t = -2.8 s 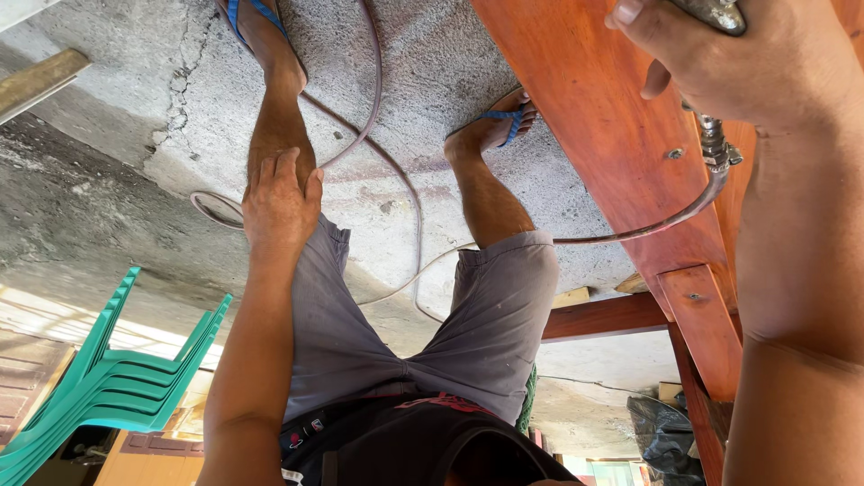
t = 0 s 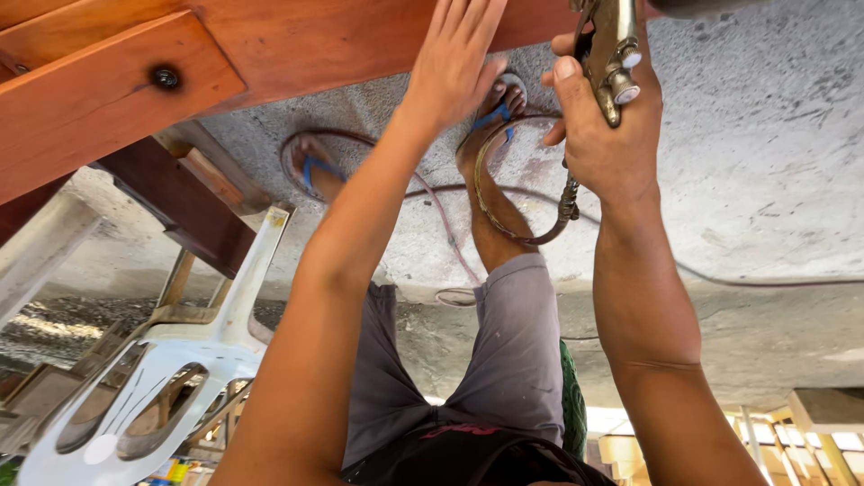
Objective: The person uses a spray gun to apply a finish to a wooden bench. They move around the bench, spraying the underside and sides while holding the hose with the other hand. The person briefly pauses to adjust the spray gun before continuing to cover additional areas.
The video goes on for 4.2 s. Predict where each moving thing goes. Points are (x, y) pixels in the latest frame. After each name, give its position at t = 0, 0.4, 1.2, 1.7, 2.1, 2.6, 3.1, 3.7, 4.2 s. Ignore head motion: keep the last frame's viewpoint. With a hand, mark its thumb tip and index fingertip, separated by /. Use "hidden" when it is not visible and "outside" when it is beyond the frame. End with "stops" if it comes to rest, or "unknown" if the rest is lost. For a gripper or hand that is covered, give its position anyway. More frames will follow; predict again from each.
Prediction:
metal spray gun with cup: (610, 47) (579, 79) (541, 85) (488, 117) (483, 211) (482, 249) (538, 157) (525, 112) (522, 112)
long air hose: (506, 232) (465, 233) (435, 207) (432, 230) (632, 231) (645, 229) (428, 253) (414, 208) (412, 210)
right hand: (559, 53)/(580, 7) (539, 72)/(570, 34) (511, 63)/(525, 48) (454, 141)/(496, 93) (414, 219)/(438, 178) (412, 248)/(442, 212) (483, 151)/(495, 133) (498, 66)/(488, 80) (498, 68)/(489, 70)

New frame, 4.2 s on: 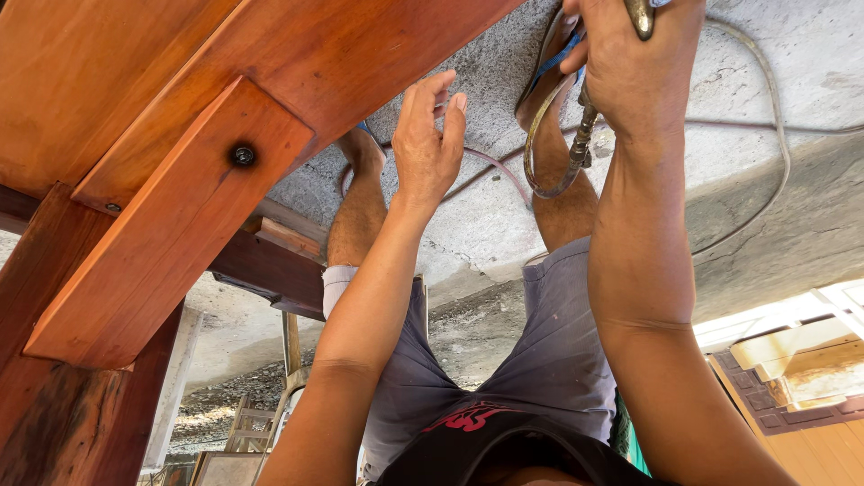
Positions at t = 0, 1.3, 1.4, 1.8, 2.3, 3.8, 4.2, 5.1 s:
metal spray gun with cup: (639, 16) (656, 18) (680, 24) outside outside outside outside outside
long air hose: (532, 184) (529, 192) (550, 198) (729, 127) (754, 97) outside outside outside
left hand: (461, 99)/(451, 75) (462, 89)/(441, 56) (460, 76)/(428, 37) (464, 49)/(403, 7) (446, 56)/(398, 28) unknown

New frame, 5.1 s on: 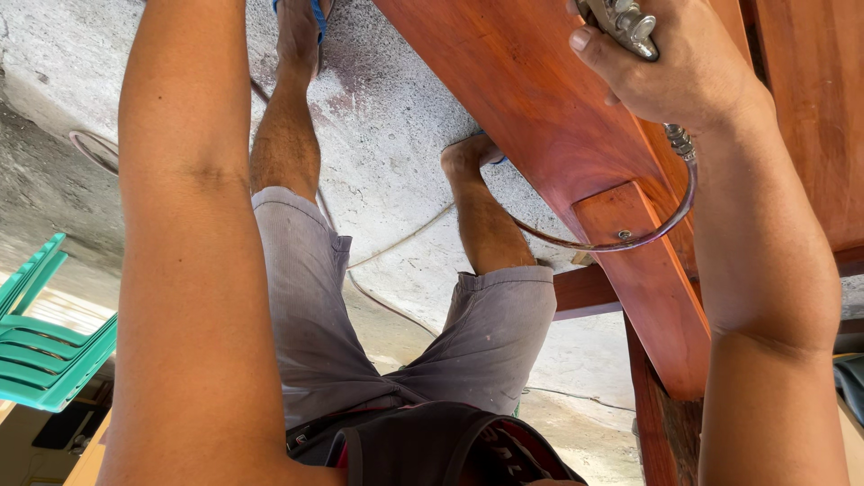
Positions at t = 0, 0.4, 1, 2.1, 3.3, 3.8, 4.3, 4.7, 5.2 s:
metal spray gun with cup: (621, 23) (621, 25) (571, 99) (219, 322) (225, 184) (243, 200) (261, 216) (192, 133) outside
long air hose: (614, 247) (607, 252) (515, 348) outside outside outside outside outside outside
right hand: (584, 37)/(596, 36) (585, 36)/(600, 20) (519, 126)/(546, 63) (159, 283)/(210, 262) (177, 126)/(281, 176) (198, 152)/(277, 189) (213, 130)/(275, 145) (132, 64)/(219, 101) outside

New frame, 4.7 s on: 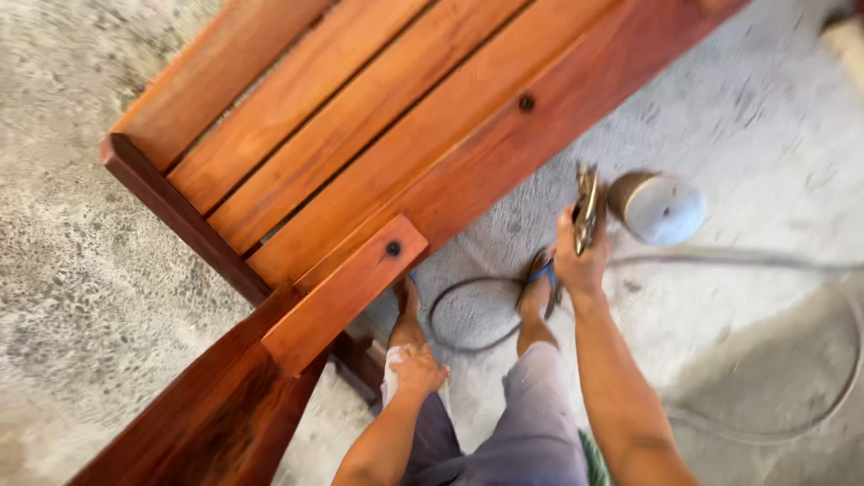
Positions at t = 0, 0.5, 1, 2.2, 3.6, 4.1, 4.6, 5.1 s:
metal spray gun with cup: (594, 209) (544, 196) (527, 187) (527, 178) (567, 157) (595, 124) (597, 77) (569, 70)
long air hose: (466, 348) (456, 312) (447, 295) (451, 288) (496, 299) (627, 260) (722, 135) (710, 77)
left hand: (454, 339)/(435, 314) (421, 367)/(410, 356) (410, 358)/(401, 349) (404, 347)/(396, 339) (444, 342)/(432, 337) (477, 308)/(464, 302) (586, 271)/(537, 256) (640, 250)/(587, 253)
right hand: (568, 215)/(584, 199) (528, 178)/(538, 174) (515, 161)/(513, 170) (514, 155)/(518, 159) (545, 160)/(546, 154) (584, 138)/(578, 120) (602, 94)/(579, 79) (580, 77)/(565, 75)

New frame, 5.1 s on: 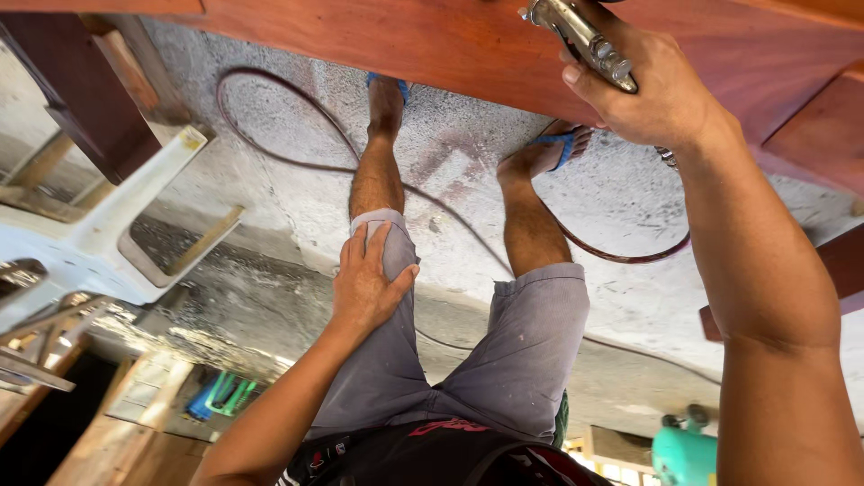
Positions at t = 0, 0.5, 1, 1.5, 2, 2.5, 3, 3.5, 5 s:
metal spray gun with cup: (583, 38) (590, 11) (576, 57) (523, 129) (648, 288) (755, 261) (734, 264) (730, 269) (746, 264)
long air hose: (621, 258) (650, 239) (620, 288) (439, 320) (430, 319) (484, 246) (487, 247) (483, 249) (520, 288)
left hand: (415, 272)/(383, 224) (440, 272)/(403, 230) (406, 269)/(372, 220) (279, 218)/(276, 169) (332, 233)/(347, 201) (458, 228)/(471, 201) (515, 207)/(522, 184) (511, 205)/(518, 181) (406, 207)/(423, 169)
right hand: (573, 71)/(575, 37) (585, 58)/(581, 27) (564, 102)/(566, 30) (494, 172)/(545, 117) (637, 264)/(661, 253) (774, 233)/(763, 222) (758, 239)/(755, 230) (747, 242)/(746, 234) (730, 242)/(753, 238)

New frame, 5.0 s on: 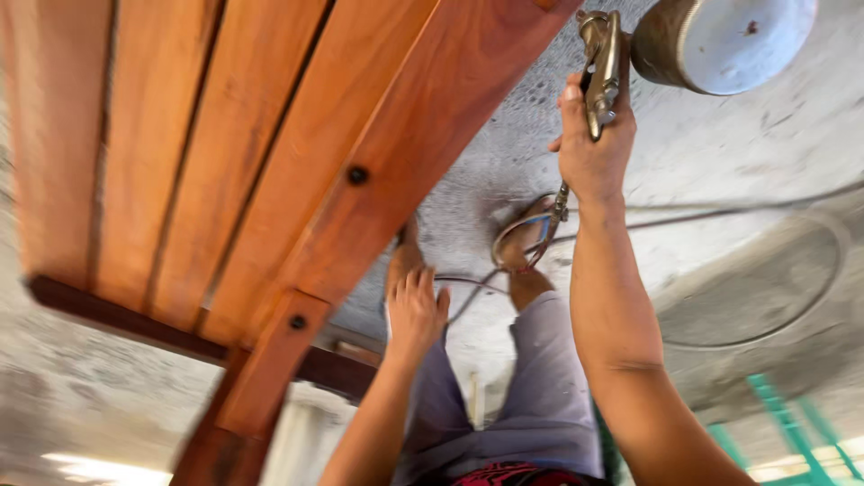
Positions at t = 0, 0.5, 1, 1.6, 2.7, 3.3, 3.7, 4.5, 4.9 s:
metal spray gun with cup: (610, 68) (531, 92) (525, 92) (526, 83) outside outside outside outside outside
long air hose: (510, 265) (457, 203) (459, 206) (463, 202) (810, 139) (824, 122) (832, 125) (832, 137) (692, 231)
left hand: (449, 289)/(435, 263) (402, 317)/(395, 302) (399, 318)/(392, 303) (400, 313)/(393, 299) (529, 302)/(479, 294) (551, 302)/(500, 296) (552, 300)/(501, 297) (550, 304)/(497, 296) (508, 301)/(466, 272)
right hand: (568, 86)/(592, 53) (519, 63)/(522, 70) (518, 59)/(509, 79) (520, 63)/(511, 76) outside outside outside outside outside

